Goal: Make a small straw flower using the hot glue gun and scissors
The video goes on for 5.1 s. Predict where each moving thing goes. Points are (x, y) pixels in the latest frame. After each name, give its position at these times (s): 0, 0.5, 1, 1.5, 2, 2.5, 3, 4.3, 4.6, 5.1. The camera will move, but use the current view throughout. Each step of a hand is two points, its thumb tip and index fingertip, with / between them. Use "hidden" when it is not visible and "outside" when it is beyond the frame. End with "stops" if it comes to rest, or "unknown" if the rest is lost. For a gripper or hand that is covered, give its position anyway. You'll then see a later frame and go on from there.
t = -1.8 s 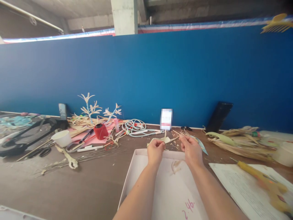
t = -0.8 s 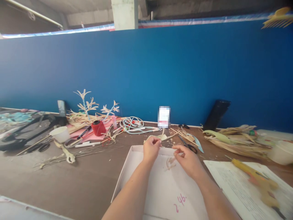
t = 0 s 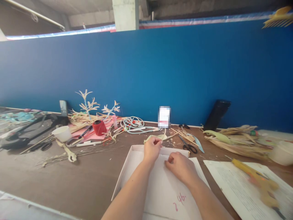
small straw flower: (164, 134) (164, 136) (167, 137) (169, 139) (169, 139) (172, 142) stops
thin straw petal strip: (171, 151) (173, 143) (173, 142) (172, 144) (174, 143) (173, 144) hidden hidden hidden hidden
left hand: (161, 142)/(161, 142) (165, 141)/(163, 142) (168, 143)/(166, 144) (172, 145)/(168, 146) (171, 145)/(168, 147) (173, 149)/(170, 149) (175, 151)/(171, 151) stops
right hand: (169, 161)/(170, 163) (174, 145)/(175, 148) (175, 143)/(175, 144) (175, 144)/(175, 142) (176, 143)/(176, 141) (175, 143)/(174, 143) stops

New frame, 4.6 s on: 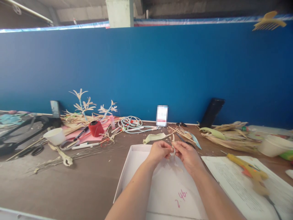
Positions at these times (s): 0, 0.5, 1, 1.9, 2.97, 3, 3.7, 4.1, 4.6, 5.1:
small straw flower: (174, 142) (173, 142) (168, 138) (167, 137) (170, 139) (170, 140) (172, 140) stops
left hand: (176, 149)/(171, 149) (175, 149)/(171, 149) (171, 144)/(168, 145) (171, 143)/(168, 141) (174, 145)/(170, 143) (174, 145)/(171, 143) (175, 147)/(172, 145) stops
right hand: (174, 143)/(173, 144) (174, 143)/(173, 144) (176, 141)/(177, 139) (175, 141)/(174, 141) (178, 139)/(176, 140) stops

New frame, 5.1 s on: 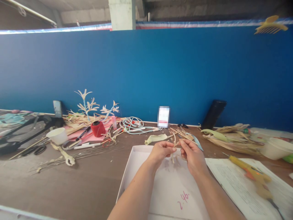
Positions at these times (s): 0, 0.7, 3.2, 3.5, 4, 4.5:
small straw flower: (175, 142) (174, 142) (169, 139) (159, 133) stops
yellow hot glue gun: (253, 172) (253, 172) (250, 150) (200, 131) (186, 130) (176, 134)
left hand: (178, 149)/(174, 147) (177, 148)/(174, 147) (172, 145)/(168, 145) (162, 137)/(160, 138) (160, 136)/(157, 137) (159, 136)/(157, 137)
right hand: (181, 141)/(179, 140) (181, 141)/(179, 140) (241, 161)/(238, 160) (194, 142)/(193, 137) (178, 141)/(178, 139) (174, 143)/(172, 142)

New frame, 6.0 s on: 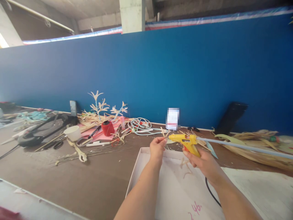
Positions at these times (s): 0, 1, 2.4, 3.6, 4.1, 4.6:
yellow hot glue gun: (187, 141) (187, 141) (188, 141) (201, 137) (191, 142) (190, 141)
right hand: (184, 149)/(184, 148) (185, 149)/(184, 149) (186, 149)/(185, 150) (195, 147)/(193, 146) (187, 150)/(187, 149) (186, 149)/(186, 150)

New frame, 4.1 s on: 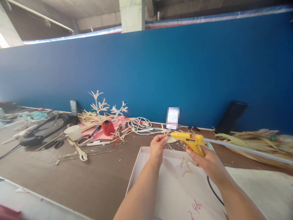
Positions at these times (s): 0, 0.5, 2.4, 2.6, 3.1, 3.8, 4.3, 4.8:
small straw flower: (165, 131) (165, 131) (168, 134) (168, 134) (171, 136) (174, 137) stops
yellow hot glue gun: (191, 141) (190, 140) hidden hidden (258, 183) stops
left hand: (168, 137)/(166, 137) (168, 136)/(165, 137) (171, 138)/(168, 138) (170, 139)/(168, 139) (173, 140)/(170, 140) (177, 143)/(174, 143) stops

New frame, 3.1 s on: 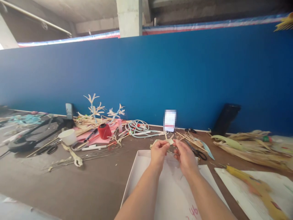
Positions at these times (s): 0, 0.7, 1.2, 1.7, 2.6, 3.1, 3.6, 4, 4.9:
right hand: (176, 140)/(174, 140) (176, 141)/(175, 146) (176, 142)/(175, 146) (176, 141)/(175, 145) (175, 142)/(174, 146) (175, 141)/(175, 145) (171, 145)/(171, 143) (171, 146)/(170, 144) (171, 145)/(171, 141)

